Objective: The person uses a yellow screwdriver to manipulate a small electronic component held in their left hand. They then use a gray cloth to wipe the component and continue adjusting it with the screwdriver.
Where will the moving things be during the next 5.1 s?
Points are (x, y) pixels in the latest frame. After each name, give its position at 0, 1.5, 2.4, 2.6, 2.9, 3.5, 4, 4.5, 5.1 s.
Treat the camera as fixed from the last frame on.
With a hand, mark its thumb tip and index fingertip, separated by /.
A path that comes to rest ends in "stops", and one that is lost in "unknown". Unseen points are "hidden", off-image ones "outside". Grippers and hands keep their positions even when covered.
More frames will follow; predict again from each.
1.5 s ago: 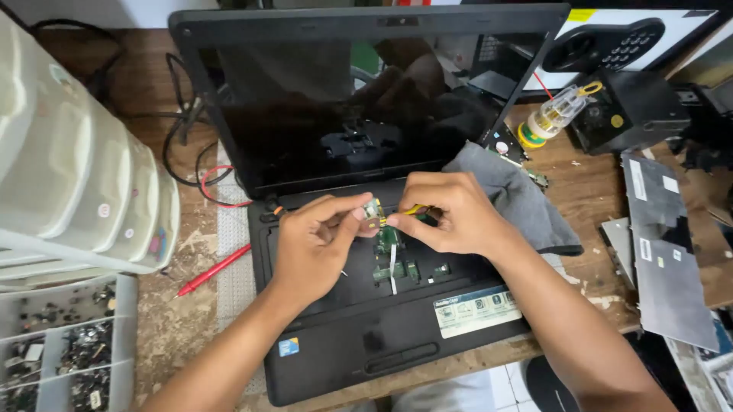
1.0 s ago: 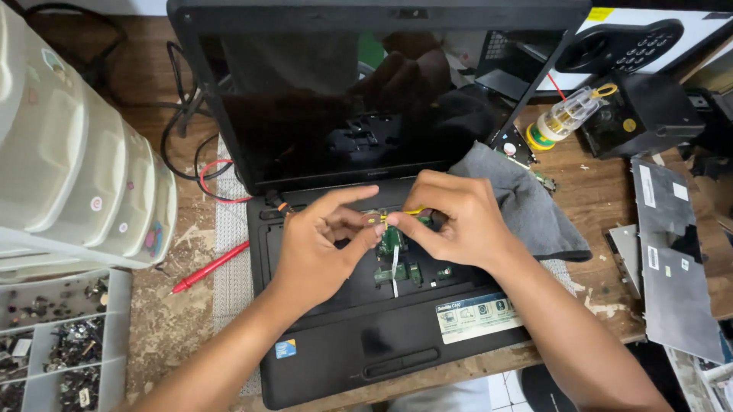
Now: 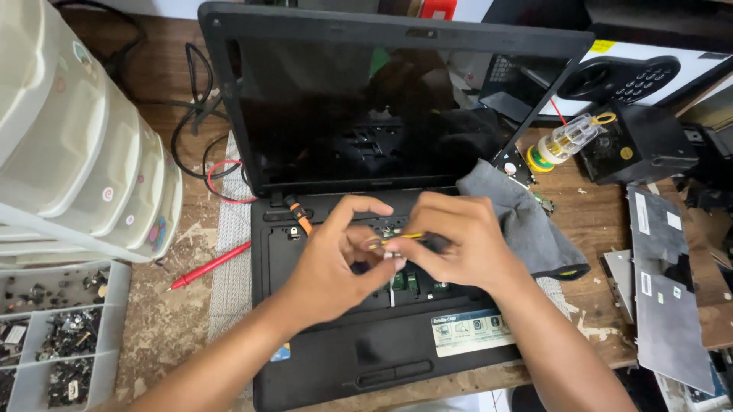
small circuit card with white label: (387, 250) (384, 239) (385, 240) (381, 238) (395, 249) (380, 231) (377, 226) (379, 223) (375, 219)
yellow toothbrush: (419, 235) (434, 228) (434, 228) (434, 226) (435, 215) (426, 222) (450, 209) (438, 218) (431, 218)
left hand: (400, 265)/(391, 212) (391, 251)/(375, 203) (390, 254)/(377, 209) (384, 250)/(375, 209) (398, 260)/(391, 206) (387, 243)/(385, 217) (382, 237)/(382, 210) (389, 238)/(385, 202) (383, 236)/(380, 202)
right hand: (386, 238)/(406, 249) (398, 232)/(425, 243) (397, 235)/(423, 245) (398, 231)/(426, 243) (399, 213)/(417, 225) (393, 221)/(417, 235) (418, 201)/(433, 223) (405, 213)/(424, 232) (396, 211)/(420, 227)

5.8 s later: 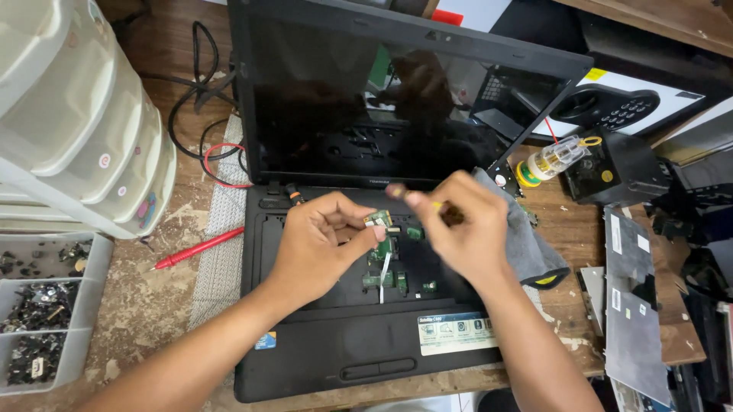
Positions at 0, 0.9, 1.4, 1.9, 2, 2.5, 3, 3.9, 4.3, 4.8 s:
small circuit card with white label: (378, 220) (365, 206) (374, 209) (375, 208) (370, 207) (372, 211) (374, 210) (370, 214) (373, 217) (380, 223)
yellow toothbrush: (440, 207) (448, 206) (431, 211) (426, 226) (434, 208) (424, 221) (429, 215) (418, 233) (420, 236) (422, 228)
left hand: (379, 232)/(377, 214) (369, 216)/(367, 181) (374, 219)/(368, 198) (374, 222)/(370, 200) (370, 217)/(363, 194) (368, 210)/(373, 194) (364, 206)/(369, 192) (381, 233)/(352, 191) (383, 236)/(353, 188) (386, 245)/(361, 190)
right hand: (410, 192)/(428, 215) (417, 191)/(427, 214) (404, 199)/(416, 218) (397, 211)/(418, 238) (410, 193)/(428, 217) (398, 209)/(420, 233) (404, 202)/(421, 226) (394, 224)/(409, 251) (396, 226)/(410, 254) (399, 213)/(412, 238)

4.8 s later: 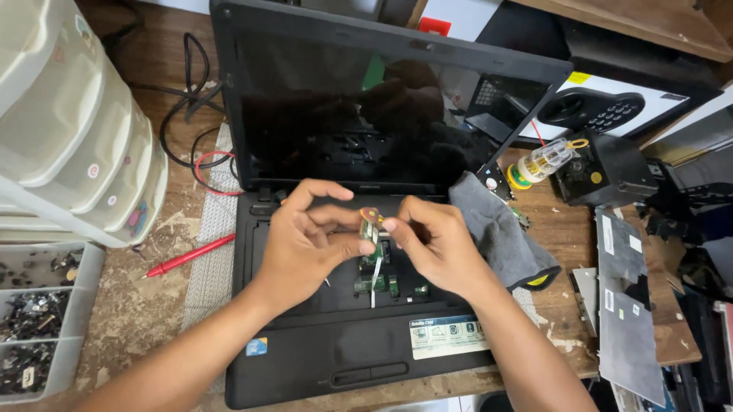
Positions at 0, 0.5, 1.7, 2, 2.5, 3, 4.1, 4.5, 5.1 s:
small circuit card with white label: (369, 228) (368, 231) (354, 221) (358, 215) (369, 225) (374, 234) (370, 228) (376, 234) (376, 234)
yellow toothbrush: (410, 231) (412, 230) (415, 224) (411, 226) (412, 232) (420, 237) (421, 235) (437, 230) (420, 240)
left hand: (374, 249)/(350, 196) (370, 247)/(350, 189) (371, 239)/(359, 211) (371, 232)/(358, 204) (367, 228)/(354, 201) (370, 237)/(356, 214) (367, 233)/(346, 217) (372, 239)/(358, 218) (376, 241)/(381, 225)
right hand: (387, 218)/(401, 242) (387, 219)/(401, 242) (402, 205)/(403, 231) (401, 212)/(393, 233) (405, 215)/(389, 215) (392, 227)/(385, 224) (390, 216)/(389, 229) (416, 216)/(410, 213) (404, 235)/(394, 237)

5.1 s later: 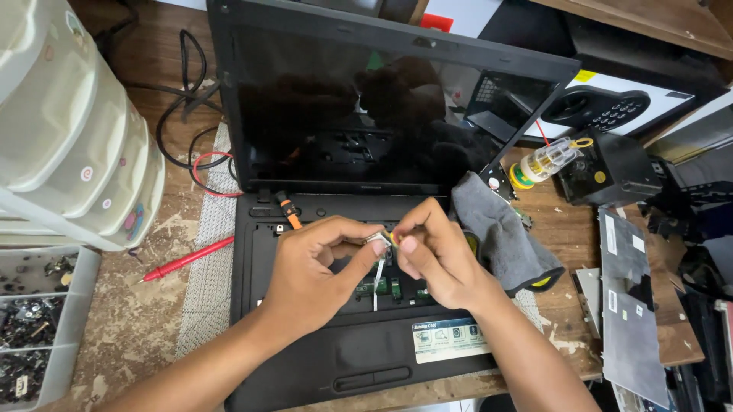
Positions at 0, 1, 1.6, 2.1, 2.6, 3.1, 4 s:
small circuit card with white label: (379, 238) (369, 238) (372, 235) (361, 233) (365, 230) (359, 228) (354, 223)
left hand: (379, 245)/(384, 229) (376, 242)/(375, 233) (385, 243)/(382, 228) (379, 239)/(376, 229) (369, 230)/(369, 218) (376, 237)/(371, 221) (377, 233)/(365, 217)
right hand: (408, 238)/(397, 240) (389, 238)/(397, 242) (398, 237)/(394, 243) (383, 236)/(384, 244) (399, 233)/(400, 241) (383, 234)/(387, 242) (383, 236)/(388, 243)

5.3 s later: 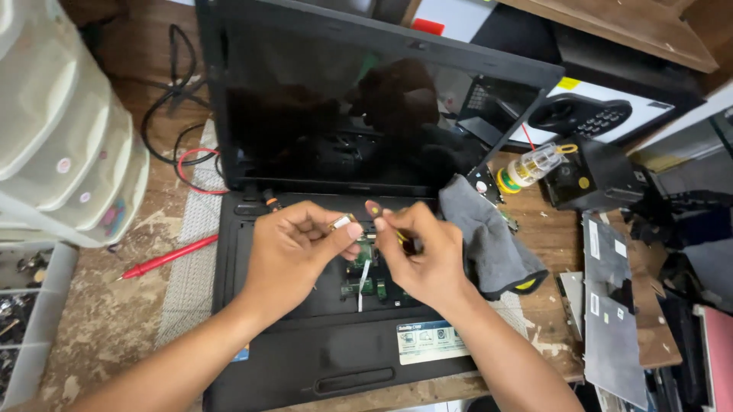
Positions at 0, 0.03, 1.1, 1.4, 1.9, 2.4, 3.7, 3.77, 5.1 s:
small circuit card with white label: (342, 222) (343, 223) (346, 213) (363, 233) (348, 218) (354, 222) (356, 223) (353, 222) (351, 217)
left hand: (358, 230)/(353, 223) (360, 232)/(354, 224) (347, 215)/(346, 206) (367, 239)/(367, 232) (353, 225)/(347, 210) (360, 234)/(350, 223) (360, 237)/(350, 230) (358, 232)/(346, 225) (356, 227)/(346, 217)
right hand: (382, 223)/(383, 227) (380, 223)/(381, 229) (380, 235)/(382, 240) (380, 231)/(380, 235) (390, 219)/(374, 215) (385, 221)/(377, 217) (382, 221)/(374, 218) stops

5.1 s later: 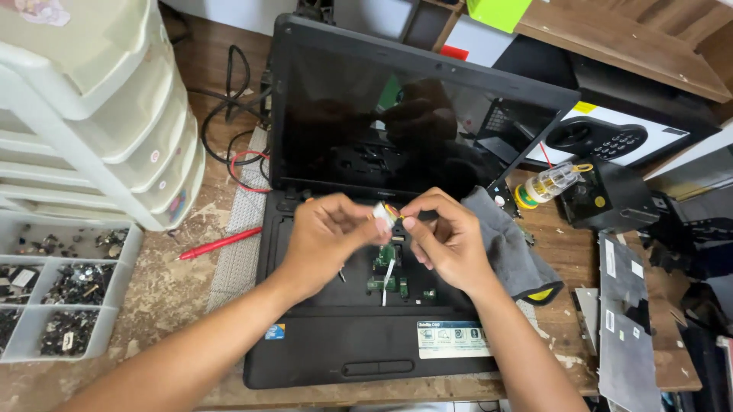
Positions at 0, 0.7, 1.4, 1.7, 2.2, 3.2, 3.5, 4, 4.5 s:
small circuit card with white label: (385, 215) (381, 234) (404, 235) (431, 226) (410, 227) (417, 234) (416, 233) (415, 233) (417, 240)
yellow toothbrush: (420, 229) (420, 259) stops
gray cloth: (508, 247) (508, 247) (498, 245) (512, 243) (493, 236) (486, 264) (485, 266) stops
left hand: (389, 224)/(379, 216) (388, 238)/(392, 217) (403, 238)/(405, 226) (432, 231)/(438, 219) (410, 231)/(405, 224) (421, 236)/(417, 221) (421, 235)/(421, 222) (419, 233)/(418, 220) (422, 242)/(424, 229)
right hand: (409, 217)/(401, 215) (465, 189)/(464, 183) (466, 221)/(503, 214) (487, 208)/(493, 209) (470, 209)/(478, 208) (443, 238)/(439, 235) (435, 237)/(426, 235) (442, 233)/(440, 230) (434, 237)/(431, 235)

